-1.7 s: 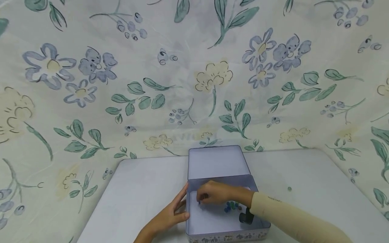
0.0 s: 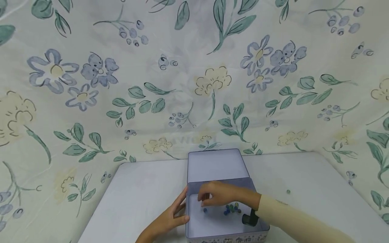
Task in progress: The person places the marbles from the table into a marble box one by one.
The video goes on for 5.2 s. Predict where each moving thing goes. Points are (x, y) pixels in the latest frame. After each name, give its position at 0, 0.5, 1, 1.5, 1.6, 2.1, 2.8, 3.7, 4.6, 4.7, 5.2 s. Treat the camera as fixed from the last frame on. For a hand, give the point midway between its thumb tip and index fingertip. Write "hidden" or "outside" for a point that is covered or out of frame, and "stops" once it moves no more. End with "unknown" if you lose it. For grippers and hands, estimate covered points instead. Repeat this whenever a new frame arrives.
pale green glass marble: (288, 192) (288, 192) (288, 192) (288, 192) (288, 192) (288, 192) (288, 191) (288, 190) (276, 183) (273, 183) (256, 179)
right hand: (191, 202) (211, 185) (244, 178) (270, 181) (272, 183) (278, 189) (276, 191) (276, 190) (264, 183) (262, 182) (244, 179)

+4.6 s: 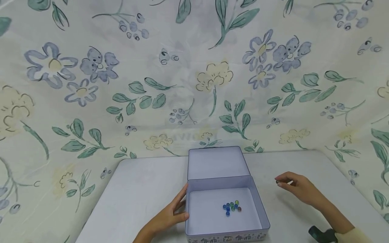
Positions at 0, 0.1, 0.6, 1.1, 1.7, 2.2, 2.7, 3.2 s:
pale green glass marble: (277, 182) (274, 181) (257, 177) (233, 174) (211, 180) (203, 193) (201, 202) (202, 205)
right hand: (265, 181) (263, 180) (245, 177) (222, 177) (201, 183) (193, 194) (190, 202) (191, 204)

